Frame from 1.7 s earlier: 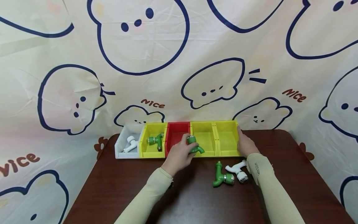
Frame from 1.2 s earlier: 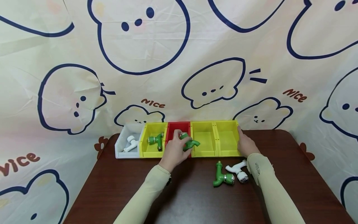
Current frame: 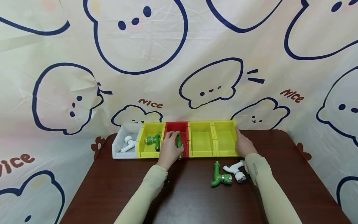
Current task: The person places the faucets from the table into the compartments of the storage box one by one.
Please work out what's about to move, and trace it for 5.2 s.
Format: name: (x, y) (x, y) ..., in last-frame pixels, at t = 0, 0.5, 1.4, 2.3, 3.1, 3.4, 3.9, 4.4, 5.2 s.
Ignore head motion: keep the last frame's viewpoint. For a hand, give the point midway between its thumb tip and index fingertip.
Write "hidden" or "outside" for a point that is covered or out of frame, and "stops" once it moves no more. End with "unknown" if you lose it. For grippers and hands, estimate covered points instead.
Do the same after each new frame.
green plastic faucet: (179, 144) (179, 146) (176, 139) (179, 135) (180, 136) (181, 138) stops
left hand: (178, 139) (177, 140) (176, 134) (179, 131) (179, 135) (179, 138) stops

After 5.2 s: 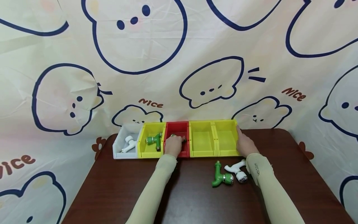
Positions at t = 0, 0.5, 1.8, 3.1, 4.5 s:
left hand: (179, 140) (179, 140) (164, 125) (190, 143) (189, 143)
right hand: (234, 132) (234, 133) (234, 132) (234, 132) (216, 165)

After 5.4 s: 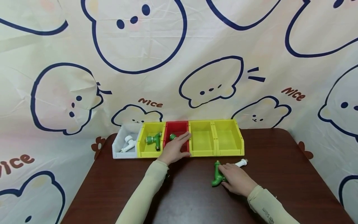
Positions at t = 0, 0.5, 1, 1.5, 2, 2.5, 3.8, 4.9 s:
green plastic faucet: (219, 176) (219, 176) (218, 176) (216, 167) (217, 157) (220, 157) (222, 154) (224, 155)
left hand: (187, 142) (165, 133) stops
right hand: (217, 178) (217, 178) (216, 178) (213, 170) (212, 156) (212, 155) (216, 152) (217, 148)

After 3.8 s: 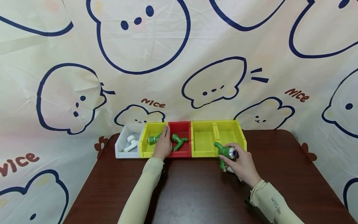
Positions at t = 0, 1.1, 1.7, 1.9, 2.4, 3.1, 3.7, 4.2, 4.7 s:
green plastic faucet: (225, 154) (227, 155) (221, 149) (217, 143) (206, 134) (203, 136) (201, 136) stops
right hand: (218, 153) (220, 149) (215, 146) (211, 139) (201, 130) (199, 133) stops

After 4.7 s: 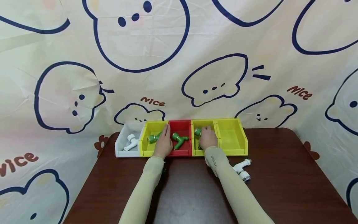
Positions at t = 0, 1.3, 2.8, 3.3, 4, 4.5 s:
right hand: (199, 134) (198, 138) (197, 138) (198, 137) (193, 137) (203, 149)

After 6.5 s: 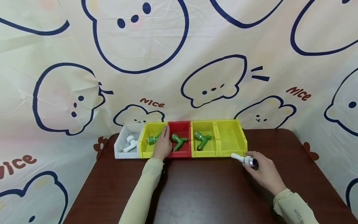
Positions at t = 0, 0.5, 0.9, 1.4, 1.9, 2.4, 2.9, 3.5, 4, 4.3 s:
white faucet with chrome cap: (246, 161) (252, 156) (248, 156) (245, 154) (244, 155) (242, 150) (237, 136) (230, 129) (228, 131) (228, 132)
right hand: (241, 161) (245, 157) (241, 156) (240, 151) (237, 149) (235, 145) (234, 133) (226, 124) (225, 125) (224, 127)

